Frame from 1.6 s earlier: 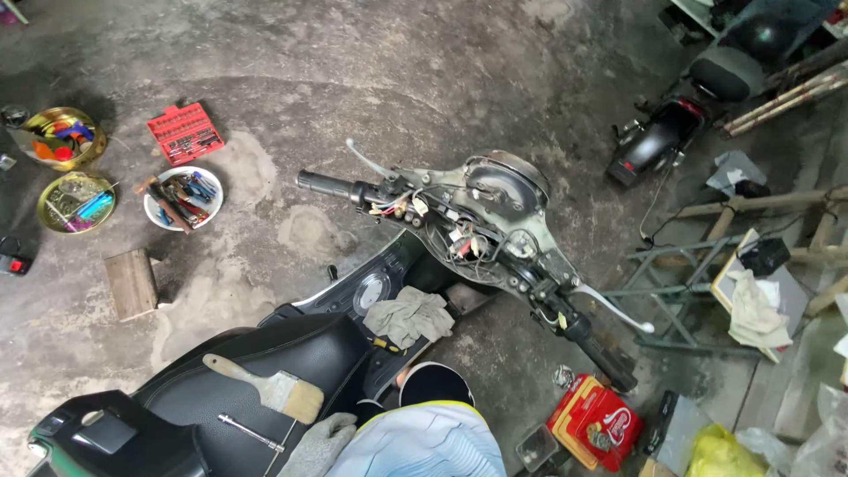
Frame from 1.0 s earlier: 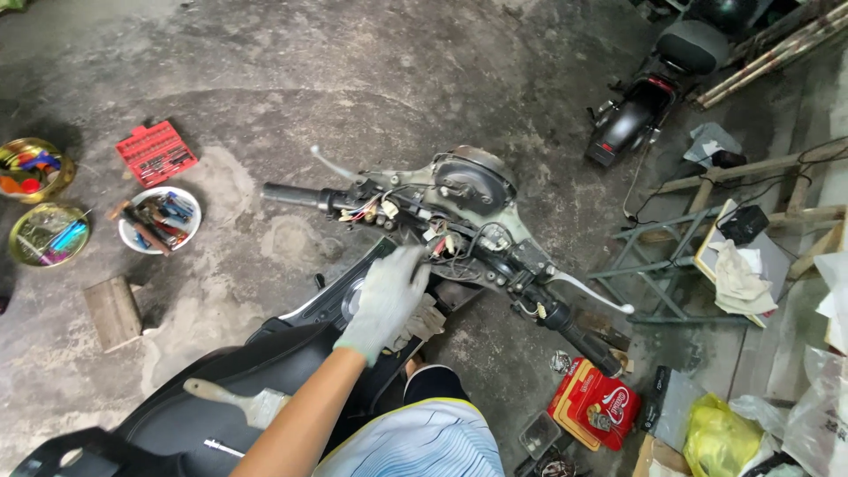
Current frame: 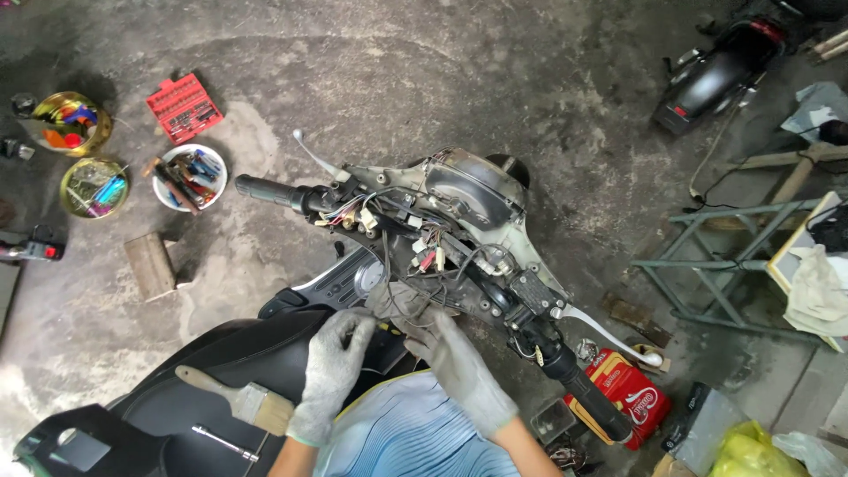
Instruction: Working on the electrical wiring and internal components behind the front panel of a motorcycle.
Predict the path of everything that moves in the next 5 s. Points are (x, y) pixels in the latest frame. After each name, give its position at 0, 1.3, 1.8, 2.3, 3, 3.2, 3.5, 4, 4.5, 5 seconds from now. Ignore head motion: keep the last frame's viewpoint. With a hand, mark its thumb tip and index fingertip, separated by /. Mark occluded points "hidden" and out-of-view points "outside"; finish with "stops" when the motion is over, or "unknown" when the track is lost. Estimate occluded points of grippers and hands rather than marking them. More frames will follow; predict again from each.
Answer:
wiring harness with plastic connectors: (419, 276) (414, 281) (415, 275) (413, 273) (411, 275) (408, 276) (409, 278) (424, 276) (437, 263) (444, 256)
left hand: (378, 326)/(370, 323) (296, 274)/(343, 258) (375, 320)/(388, 317) (320, 291)/(331, 286) (290, 321)/(318, 309) (304, 328)/(332, 317) (292, 330)/(309, 317) (426, 322)/(428, 308) (422, 279)/(432, 257) (433, 266)/(442, 243)
right hand: (443, 314)/(417, 304) (409, 306)/(421, 289) (466, 278)/(454, 283) (473, 274)/(463, 280) (471, 280)/(465, 290) (467, 290)/(462, 303) (448, 334)/(444, 319) (452, 332)/(448, 319) (492, 282)/(478, 288) (501, 265)/(486, 271)

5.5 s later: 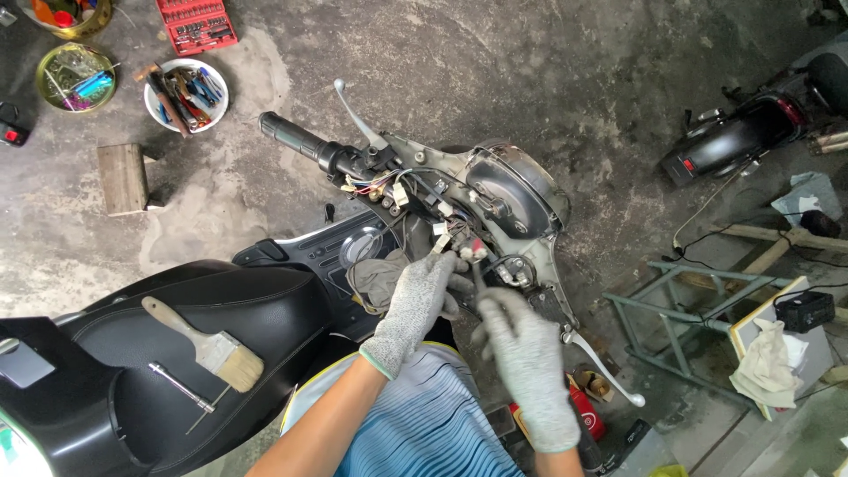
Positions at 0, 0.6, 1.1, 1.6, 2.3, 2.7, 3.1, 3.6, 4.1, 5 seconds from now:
wiring harness with plastic connectors: (460, 249) (446, 241) (441, 250) (440, 252) (444, 244) (442, 233) (447, 243) (451, 253) (457, 241) (452, 243)
left hand: (451, 260)/(464, 263) (442, 254)/(447, 256) (432, 255)/(444, 257) (428, 270)/(440, 269) (418, 250)/(433, 249) (423, 235)/(428, 228) (429, 261)/(427, 253) (441, 286)/(451, 291) (460, 250)/(482, 245) (398, 274)/(416, 272)
right hand: (480, 302)/(480, 293) (472, 272)/(461, 243) (496, 268)/(491, 251) (589, 291)/(585, 269) (611, 320)/(611, 304) (602, 333)/(604, 314) (516, 283)/(513, 249) (483, 307)/(498, 291) (482, 304)/(495, 269) (518, 260)/(505, 270)

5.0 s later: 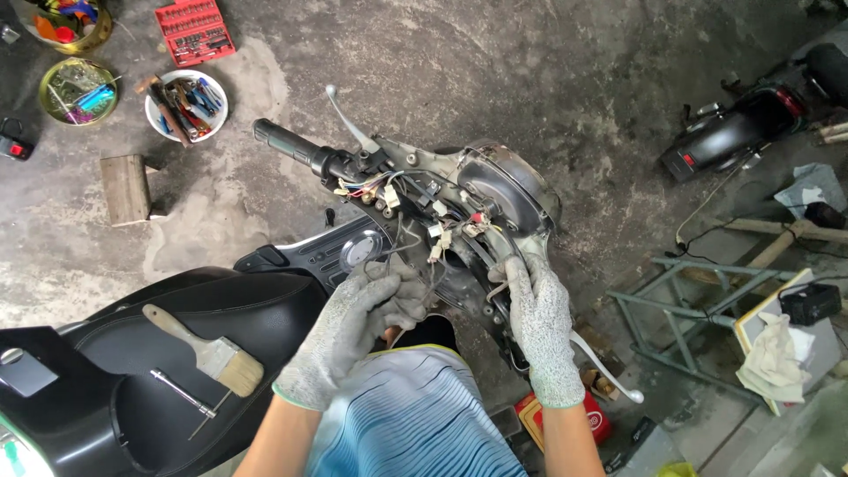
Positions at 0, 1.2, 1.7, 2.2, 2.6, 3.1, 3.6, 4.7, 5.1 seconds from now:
wiring harness with plastic connectors: (447, 244) (451, 240) (451, 239) (450, 241) (446, 246) (450, 242) (453, 238) (466, 234) (465, 234)
left hand: (393, 276)/(411, 273) (449, 264)/(433, 257) (453, 270)/(425, 242) (455, 291)/(443, 271) (395, 243)/(395, 234) (425, 238)/(428, 227) (437, 228)/(431, 209) (452, 246)/(453, 214) (449, 242)/(446, 208)
right hand: (513, 259)/(501, 270) (508, 278)/(499, 280) stops

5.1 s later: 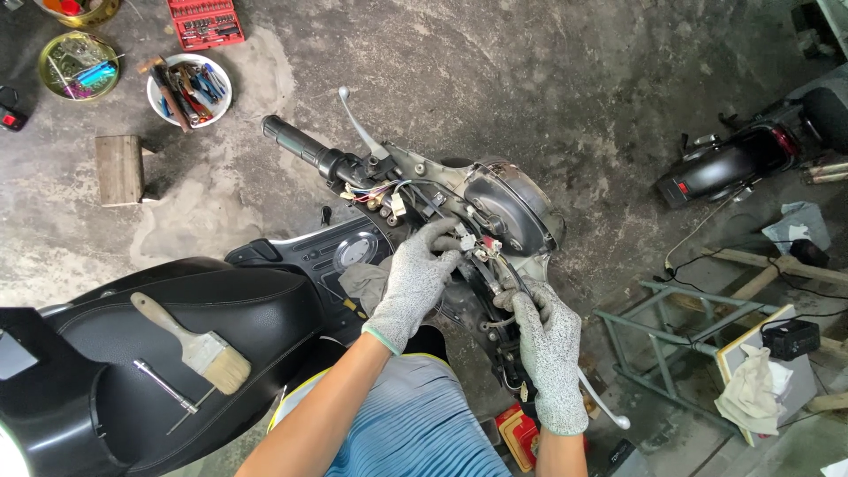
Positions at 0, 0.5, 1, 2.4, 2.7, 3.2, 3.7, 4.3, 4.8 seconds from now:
wiring harness with plastic connectors: (473, 248) (454, 258) (453, 256) (459, 252) (456, 255) (452, 256) (456, 254) (458, 248) (459, 243)
left hand: (456, 255)/(455, 220) (391, 251)/(388, 231) (396, 196)/(395, 179) (426, 257)/(392, 241) (422, 286)/(410, 286) (381, 296)/(402, 304) (402, 229)/(389, 241) (413, 268)/(417, 284) (349, 237)/(377, 247)

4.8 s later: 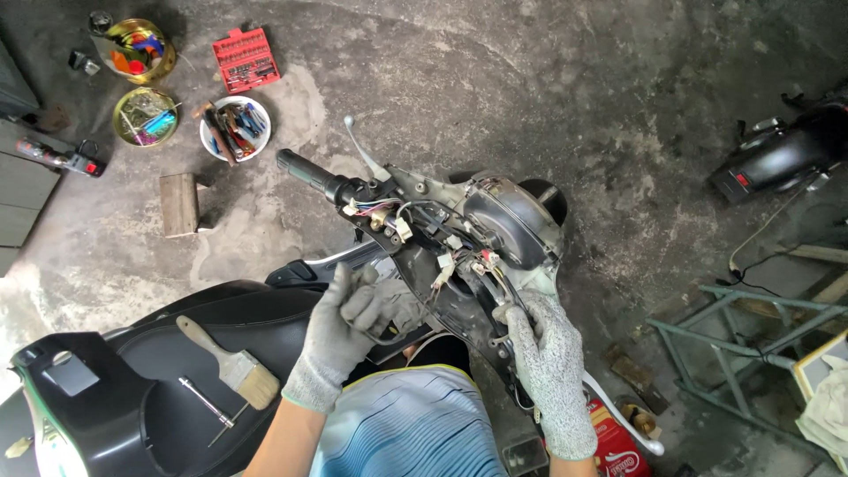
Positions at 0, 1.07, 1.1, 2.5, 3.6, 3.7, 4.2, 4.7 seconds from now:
left hand: (346, 268)/(372, 277) (436, 273)/(428, 270) (436, 269)/(428, 266) (426, 265)/(429, 253) (439, 249)/(446, 234) (437, 253)/(444, 238) (365, 274)/(353, 255) (392, 273)/(395, 286)
right hand: (512, 310)/(507, 308) (523, 312)/(514, 304) (523, 313)/(515, 304) (511, 306)/(527, 299) (459, 353)/(459, 352) (458, 356)/(466, 352) (493, 336)/(485, 334) (494, 334)/(483, 333)

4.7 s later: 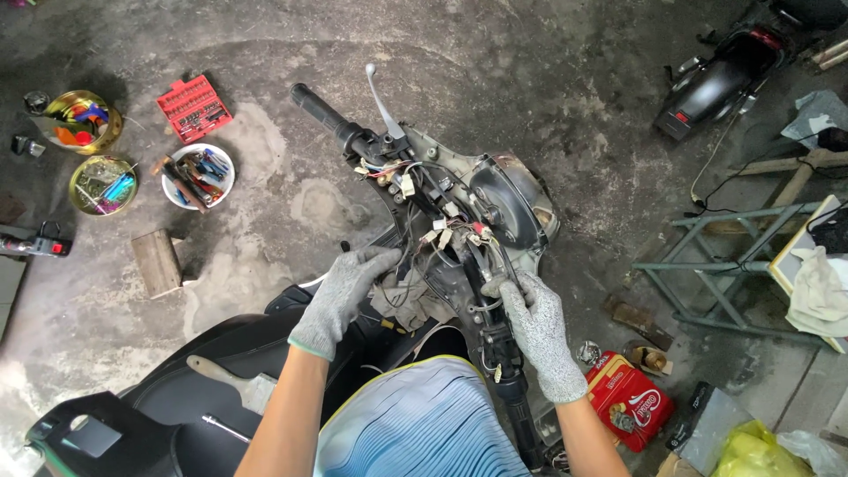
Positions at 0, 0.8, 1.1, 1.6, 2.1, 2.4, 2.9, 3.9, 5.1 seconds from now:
left hand: (394, 252)/(398, 267) (386, 222)/(394, 244) (377, 237)/(402, 243) (418, 251)/(418, 246) (394, 238)/(395, 230) (433, 264)/(429, 266) (429, 251)/(427, 250) (434, 317)/(436, 307) (407, 245)/(414, 240)
right hand: (502, 286)/(491, 289) (504, 287)/(493, 287) (504, 279)/(494, 272) (490, 268)/(478, 266) (468, 267)/(474, 283) (477, 262)/(464, 258) stops

